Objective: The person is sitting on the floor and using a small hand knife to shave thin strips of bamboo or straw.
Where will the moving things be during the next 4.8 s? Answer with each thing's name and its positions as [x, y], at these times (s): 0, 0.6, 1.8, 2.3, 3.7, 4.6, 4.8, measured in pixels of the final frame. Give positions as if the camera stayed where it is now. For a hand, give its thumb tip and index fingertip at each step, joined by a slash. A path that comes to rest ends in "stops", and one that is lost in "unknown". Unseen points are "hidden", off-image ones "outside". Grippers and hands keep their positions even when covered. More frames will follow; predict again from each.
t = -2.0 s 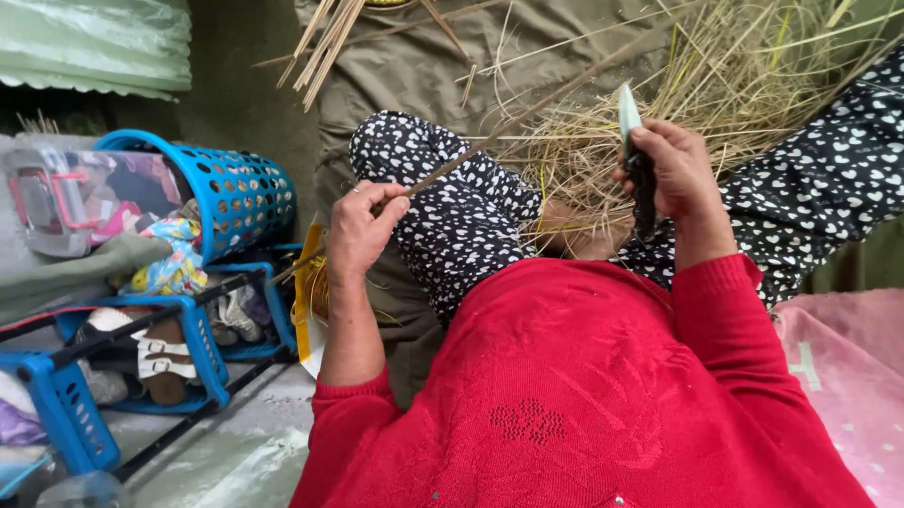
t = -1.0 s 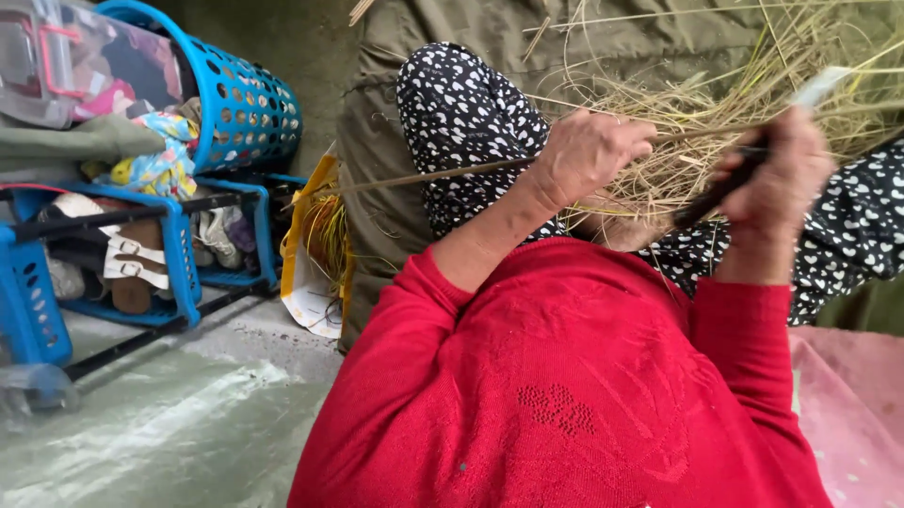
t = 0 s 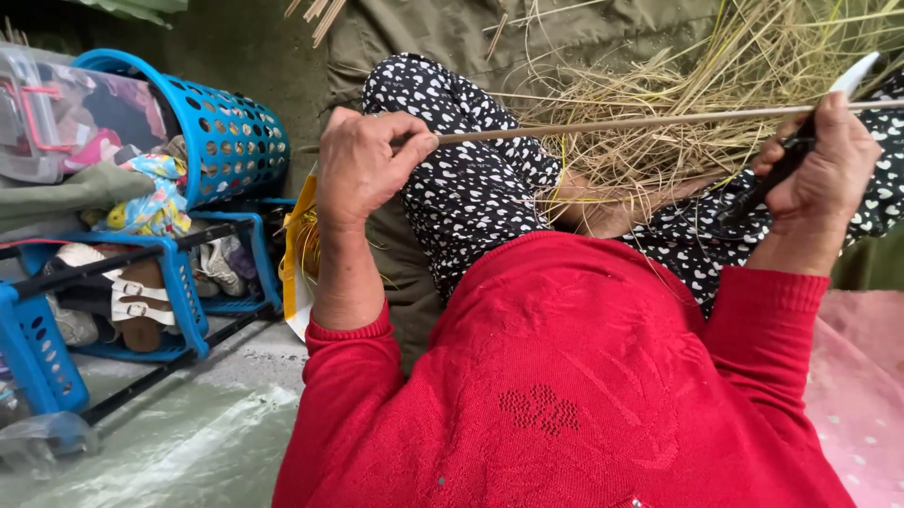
small knife with black handle: [801, 138] [669, 157] [664, 180] [644, 141] [669, 164] [675, 179] [675, 179]
thin bamboo strip: [636, 123] [622, 133] [623, 172] [627, 149] [635, 174] [634, 191] [633, 191]
left hand: [435, 137]/[426, 141] [613, 136]/[625, 123] [624, 176]/[649, 155] [597, 163]/[619, 138] [635, 193]/[658, 145] [638, 208]/[664, 165] [639, 208]/[664, 165]
right hand: [840, 92]/[824, 113] [682, 113]/[665, 147] [669, 152]/[653, 181] [638, 136]/[636, 167] [619, 164]/[642, 156] [625, 182]/[652, 185] [625, 182]/[651, 185]

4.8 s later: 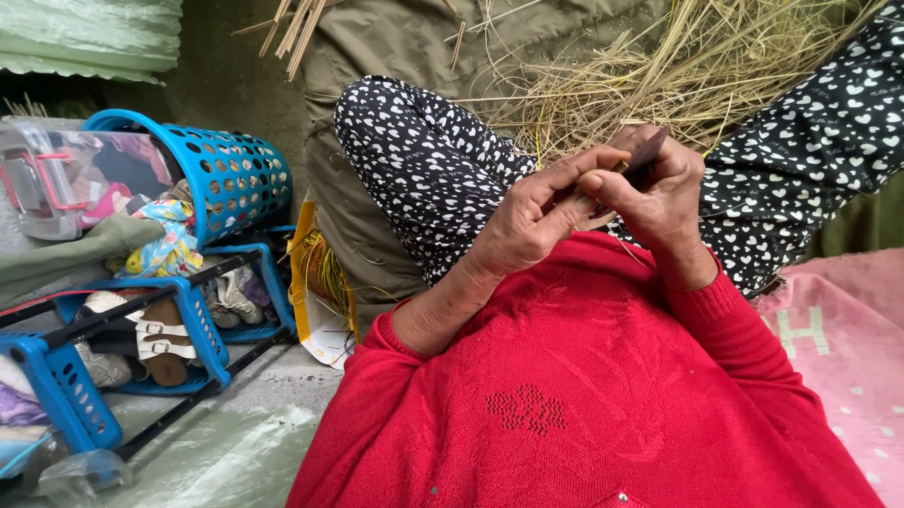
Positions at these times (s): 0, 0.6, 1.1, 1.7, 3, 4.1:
small knife with black handle: [636, 167] [637, 172] [636, 176] [724, 115] [676, 140] [615, 161]
thin bamboo strip: [593, 183] [598, 187] [605, 188] [647, 175] [635, 167] [608, 166]
left hand: [597, 201]/[616, 155] [595, 195]/[613, 151] [597, 197]/[610, 163] [587, 226]/[600, 224] [571, 218]/[586, 205] [582, 198]/[597, 170]
right hand: [587, 175]/[614, 175] [590, 175]/[619, 181] [593, 172]/[622, 184] [689, 109]/[716, 115] [680, 124]/[652, 154] [625, 136]/[603, 180]

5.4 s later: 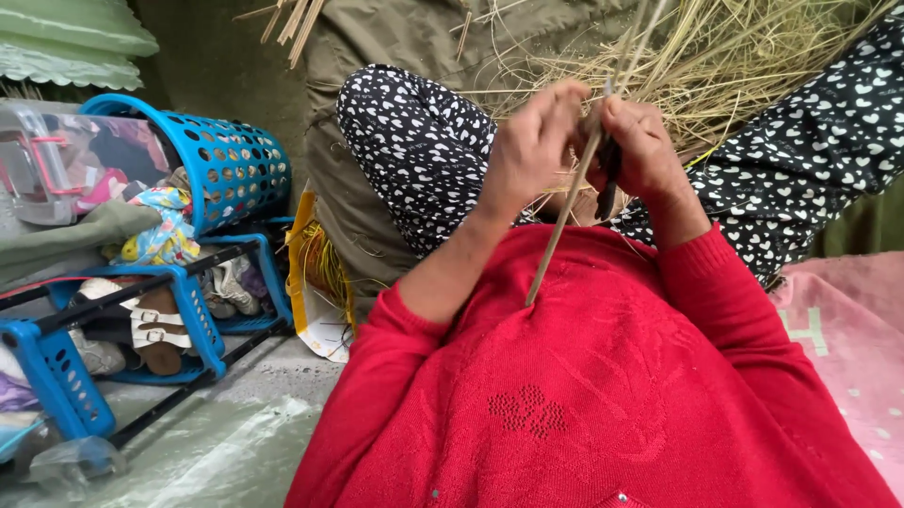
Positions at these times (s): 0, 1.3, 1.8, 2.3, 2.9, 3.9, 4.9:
small knife with black handle: [610, 152] [725, 157] [778, 148] [782, 144] [757, 166] [681, 131] [649, 154]
thin bamboo strip: hidden hidden hidden hidden [684, 17] [579, 163] [598, 181]
right hand: [607, 108]/[595, 142] [733, 119]/[719, 148] [825, 102]/[785, 131] [824, 104]/[785, 131] [811, 110]/[781, 131] [664, 98]/[675, 113] [612, 152]/[626, 161]

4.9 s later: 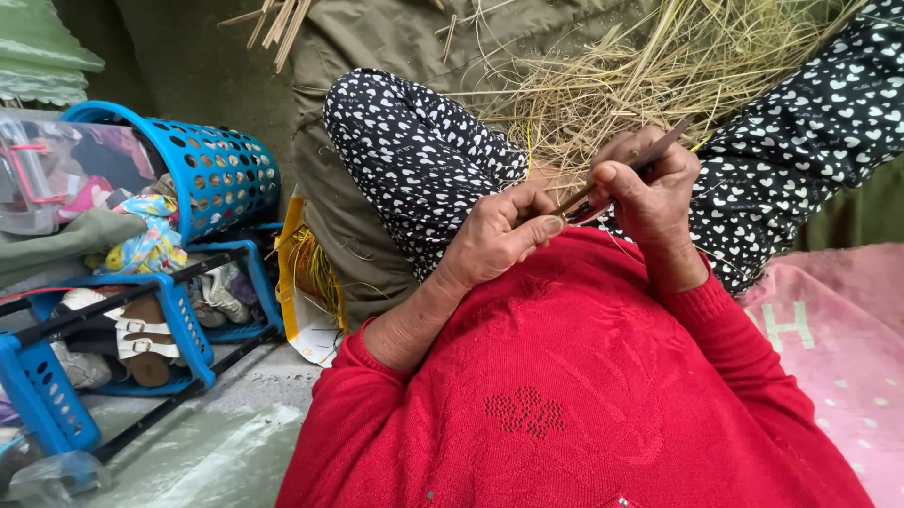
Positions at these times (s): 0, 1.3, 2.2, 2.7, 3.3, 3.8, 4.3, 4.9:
small knife with black handle: [636, 167] [638, 174] [632, 180] [637, 170] [629, 164] [668, 140] [603, 172] [657, 137]
thin bamboo strip: [586, 193] [587, 207] [586, 209] [592, 206] [587, 199] [610, 188] [587, 186] [612, 181]
left hand: [559, 223]/[555, 224] [557, 230]/[557, 232] [556, 231]/[557, 234] [567, 227]/[569, 227] [576, 219]/[575, 220] [574, 216]/[588, 214] [569, 203]/[580, 203] [573, 208]/[582, 224]
right hand: [600, 165]/[614, 173] [596, 182]/[615, 190] [590, 180]/[614, 198] [594, 171]/[618, 181] [580, 172]/[612, 174] [634, 143]/[647, 157] [570, 175]/[590, 183] [614, 146]/[631, 157]

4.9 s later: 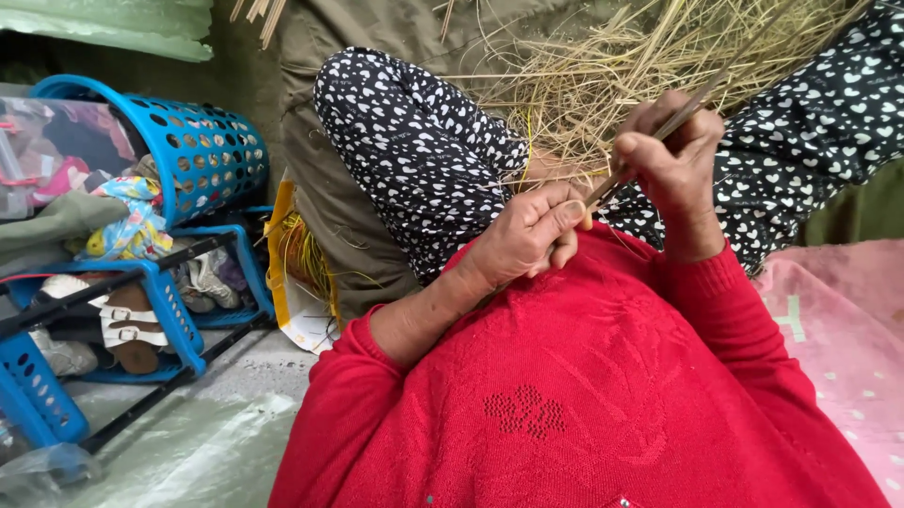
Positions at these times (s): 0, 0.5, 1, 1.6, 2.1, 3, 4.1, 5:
small knife with black handle: [667, 130] [619, 148] [666, 111] [619, 134] [619, 131] [560, 200] [806, 170] [782, 150]
thin bamboo strip: [619, 176] [592, 178] [614, 168] [597, 166] [608, 154] [521, 127] outside hidden
left hand: [578, 204]/[586, 220] [579, 180]/[599, 183] [578, 205]/[585, 231] [580, 184]/[596, 205] [579, 202]/[592, 230] [494, 34]/[514, 31] outside outside
right hand: [622, 139]/[638, 150] [587, 154]/[595, 168] [645, 102]/[656, 110] [596, 137]/[599, 151] [592, 139]/[601, 155] [531, 212]/[542, 211] [865, 131]/[838, 140] [849, 111]/[823, 115]

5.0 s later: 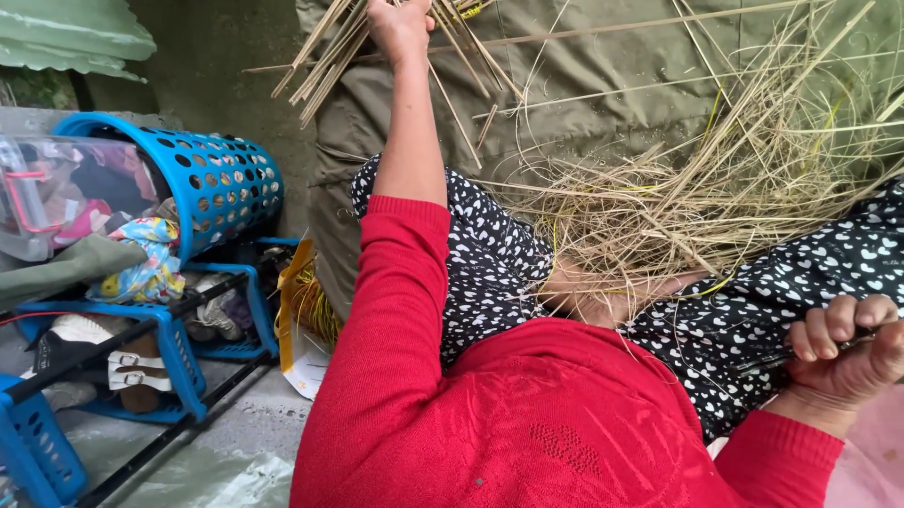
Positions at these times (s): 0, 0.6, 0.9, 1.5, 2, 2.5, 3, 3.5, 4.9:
small knife with black handle: [826, 346] [824, 343] [821, 337] [821, 339] [822, 339] [830, 334] [859, 356] [830, 346] [710, 84]
long flat bamboo strip: [565, 34] [565, 34] [565, 34] [565, 34] [565, 34] [565, 34] [565, 34] [576, 33] [604, 54]
small bunch of bamboo sticks: [463, 40] [451, 45] [447, 47] [450, 48] [451, 54] [464, 49] [533, 1] [476, 70] [476, 70]
left hand: outside outside outside outside outside outside outside [564, 42]/[568, 37] [530, 78]/[558, 67]
right hand: [897, 331]/[869, 324] [899, 323]/[868, 318] [889, 316]/[864, 313] [893, 316]/[866, 314] [900, 319]/[869, 316] [901, 314]/[872, 312] outside outside/[883, 321] [727, 37]/[726, 38]

